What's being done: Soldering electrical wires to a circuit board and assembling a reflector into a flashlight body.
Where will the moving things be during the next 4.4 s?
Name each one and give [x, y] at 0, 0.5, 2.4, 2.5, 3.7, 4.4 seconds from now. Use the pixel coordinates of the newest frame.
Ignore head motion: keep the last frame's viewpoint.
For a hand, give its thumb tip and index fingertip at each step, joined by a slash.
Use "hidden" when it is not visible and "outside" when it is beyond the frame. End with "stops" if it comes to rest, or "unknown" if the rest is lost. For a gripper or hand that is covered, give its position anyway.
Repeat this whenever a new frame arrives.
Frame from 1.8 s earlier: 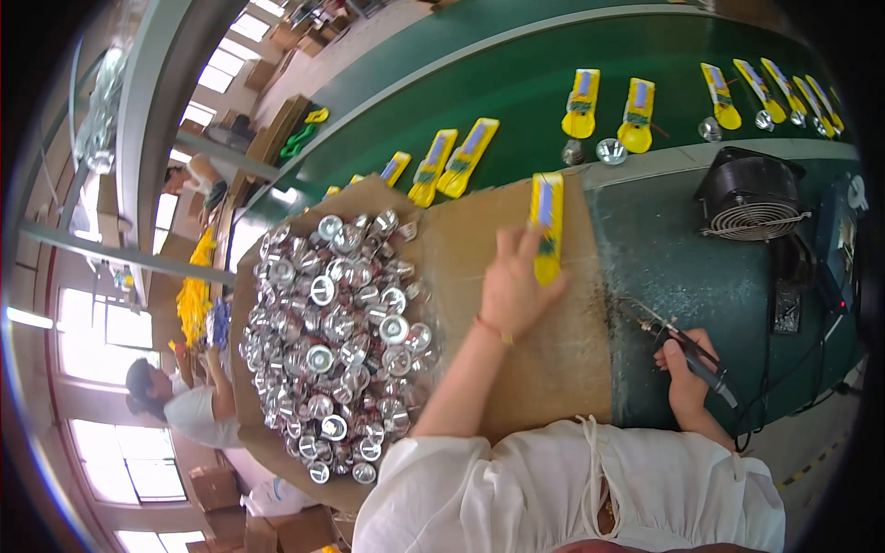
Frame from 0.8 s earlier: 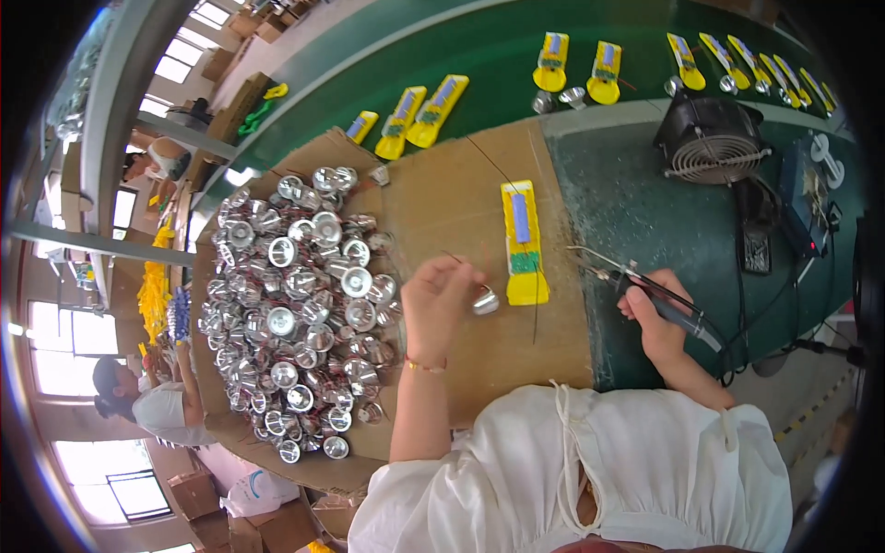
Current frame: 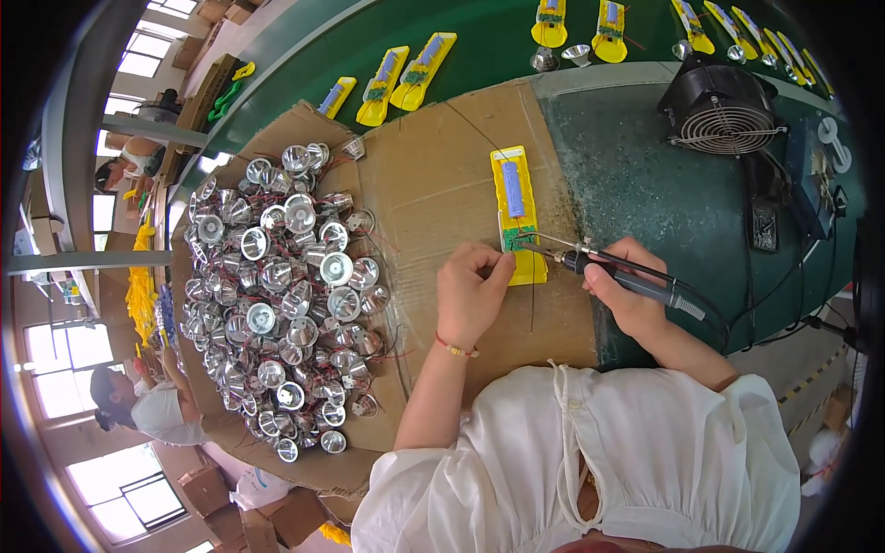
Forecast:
soldering iron: [622, 276] [649, 282] [652, 284] [653, 283] [677, 265] [670, 280]
left hand: [506, 255]/[503, 260] [504, 253]/[499, 259] [514, 256]/[506, 254] [514, 255]/[505, 254] [410, 154]/[389, 172] [473, 243]/[460, 225]
right hand: [591, 267]/[598, 264] [621, 267]/[626, 264] [621, 266]/[626, 262] [623, 265]/[627, 262] [651, 243]/[652, 244] [642, 261]/[645, 260]

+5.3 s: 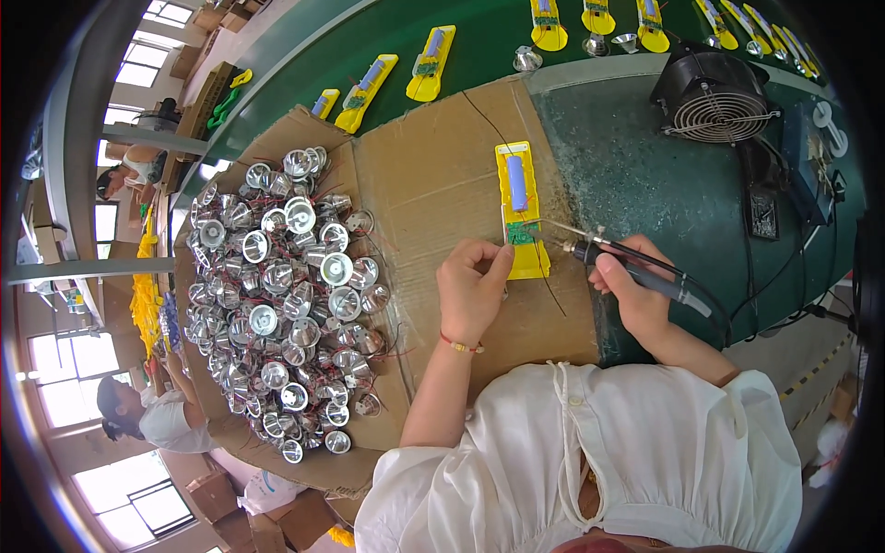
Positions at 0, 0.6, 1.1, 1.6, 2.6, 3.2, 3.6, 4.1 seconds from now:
soldering iron: [633, 272] [638, 279] [637, 278] [664, 274] [683, 261] [677, 279] [643, 284] [637, 273]
yellow flashlight body: [430, 64] [430, 64] [430, 64] [430, 64] [503, 146] [519, 202] stops
silver reflector with wires: [496, 294] [508, 304] [510, 307] [537, 60] stops
silver reflector with wires: hidden hidden hidden hidden hidden [422, 256] [458, 271] [501, 290]
left hand: [507, 248]/[502, 257] [512, 253]/[506, 257] [515, 253]/[510, 259] [500, 249]/[498, 255] [516, 189]/[482, 169] [418, 227]/[419, 219] [507, 245]/[503, 247] [515, 242]/[508, 243]
right hand: [604, 256]/[607, 254] [607, 267]/[613, 263] [605, 266]/[611, 262] [640, 255]/[643, 254] [650, 241]/[652, 242] [649, 256]/[651, 256] [603, 271]/[611, 261] [598, 259]/[606, 256]

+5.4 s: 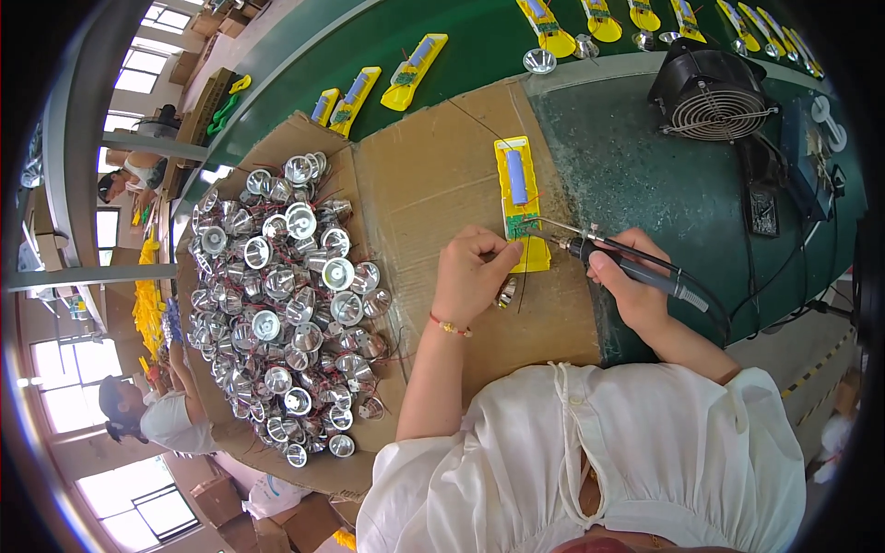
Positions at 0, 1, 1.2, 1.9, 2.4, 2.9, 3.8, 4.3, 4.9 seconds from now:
soldering iron: [631, 268] [642, 267] [635, 267] [668, 261] [678, 251] [677, 274] [613, 271] [630, 271] [646, 271]
yellow flashlight body: [413, 72] [413, 72] [413, 72] [439, 51] [504, 212] stops
silver reflector with wires: [506, 292] [499, 294] [502, 290] [495, 50] stops
left hand: [515, 246]/[509, 253] [515, 246]/[508, 254] [509, 245]/[505, 253] [437, 75]/[417, 54] [446, 208]/[399, 189] [366, 195]/[366, 196] [493, 248]/[487, 256] [495, 249]/[486, 255] [423, 290]/[433, 270]
right hand: [595, 255]/[601, 250] [606, 253]/[611, 250] [604, 252]/[608, 249] [640, 240]/[644, 241] [650, 231]/[651, 234] [636, 253]/[639, 249] [575, 263]/[582, 256] [596, 259]/[603, 253] [611, 257]/[614, 249]

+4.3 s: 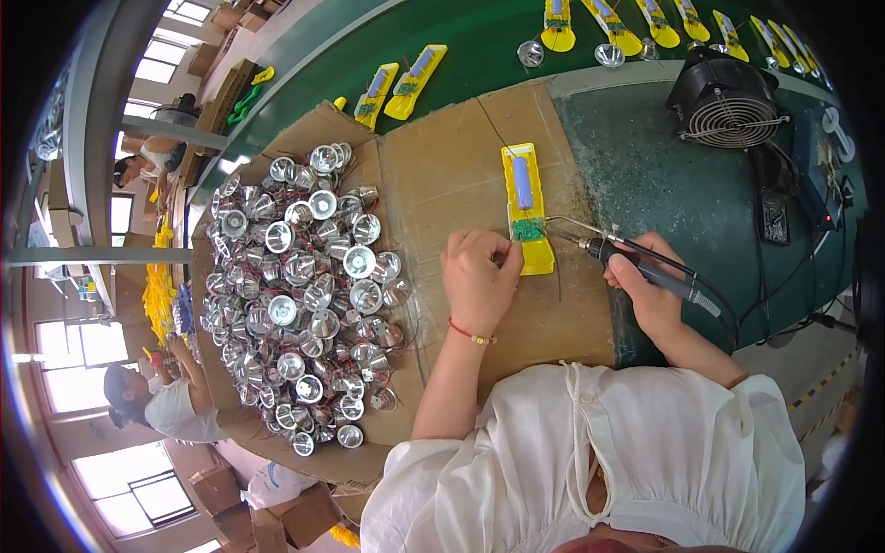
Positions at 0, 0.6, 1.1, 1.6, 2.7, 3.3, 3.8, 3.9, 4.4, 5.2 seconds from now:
soldering iron: [646, 270] [661, 270] [658, 273] [648, 276] [653, 274] [656, 274] [642, 272] [636, 270] [633, 266] [676, 277]
silver reflector with wires: hidden [492, 273] [490, 274] [442, 274] [450, 269] [411, 278] stops
left hand: [517, 244]/[508, 250] [445, 280]/[456, 261] [483, 302]/[480, 293] [512, 252]/[510, 258] [524, 249]/[518, 254] [521, 270]/[515, 255] [522, 253]/[516, 251] stops
right hand: [614, 256]/[620, 252] [629, 255]/[631, 248] [627, 260]/[631, 253] [616, 266]/[622, 259] [621, 263]/[628, 257] [623, 263]/[631, 256] [609, 263]/[615, 255] [602, 262]/[608, 253] [598, 257]/[605, 251] [652, 264]/[656, 255]

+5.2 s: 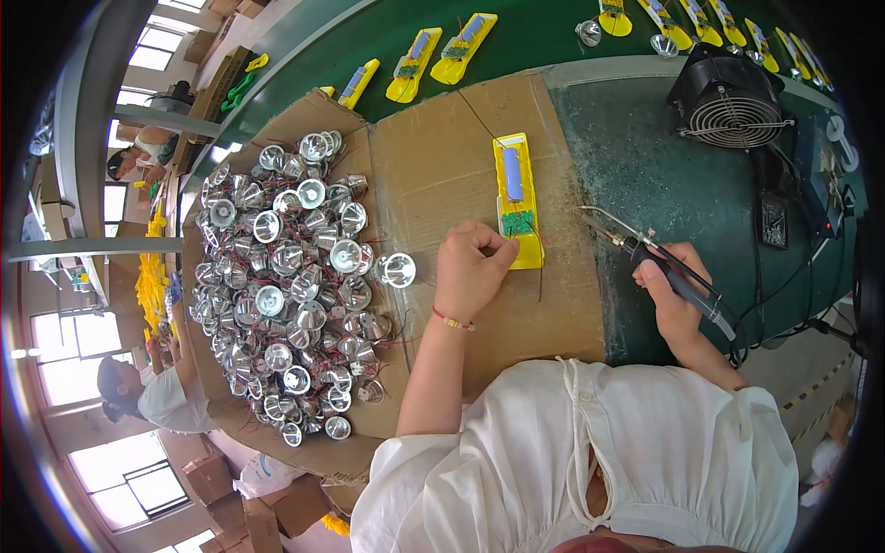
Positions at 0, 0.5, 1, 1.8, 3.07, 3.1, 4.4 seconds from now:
soldering iron: [671, 276] [678, 281] [681, 277] [673, 276] [681, 266] [682, 266] [625, 287]
yellow flashlight body: [516, 200] [503, 200] [493, 195] [552, 47] [570, 23] stops
silver reflector with wires: [398, 270] [398, 268] [403, 264] [535, 126] [539, 62] stops
silver reflector with wires: hidden hidden hidden hidden [369, 269] [374, 270] [504, 314]
left hand: [512, 244]/[504, 247] [476, 256]/[470, 244] [491, 234]/[461, 243] [552, 75]/[513, 88] [428, 263]/[426, 259] [434, 264]/[431, 262] [506, 266]/[501, 270]
right hand: [646, 262]/[652, 253] [653, 264]/[658, 259] [651, 261]/[655, 257] [642, 263]/[649, 259] [648, 243]/[650, 243] [650, 245]/[653, 245] [591, 277]/[599, 272]

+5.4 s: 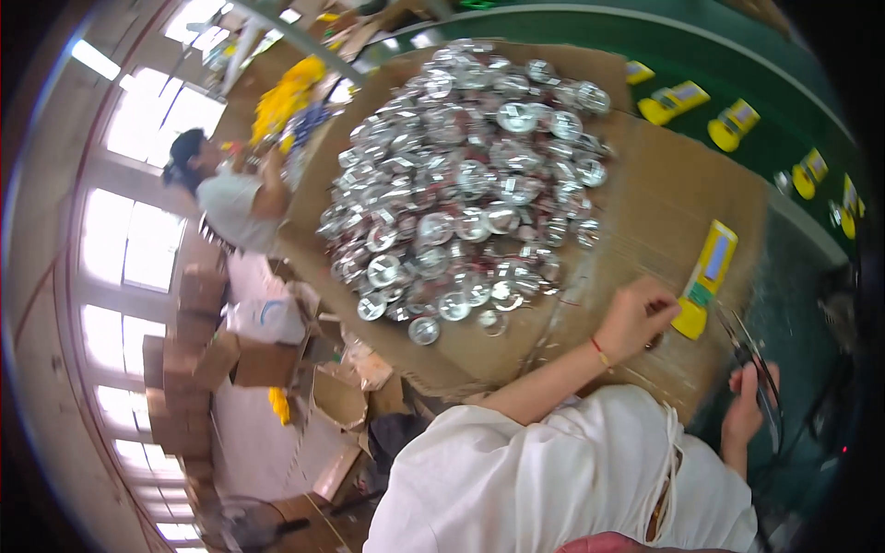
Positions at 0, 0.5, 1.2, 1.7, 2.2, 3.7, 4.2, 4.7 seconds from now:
soldering iron: [759, 382] [763, 370] [762, 371] [761, 372] [750, 385] [749, 392] [760, 408] [759, 406]
yellow flashlight body: [704, 279] [704, 279] [704, 279] [704, 279] [704, 279] [704, 279] [704, 279] [799, 187]
silver reflector with wires: [653, 340] hidden hidden hidden [659, 343] [648, 342] [642, 342] [766, 232]
left hand: [675, 308]/[670, 303] [681, 308]/[673, 306] [683, 310]/[675, 307] [683, 308]/[674, 306] [674, 303]/[670, 301] [667, 303]/[662, 302] [657, 291]/[651, 295] [772, 193]/[765, 194]

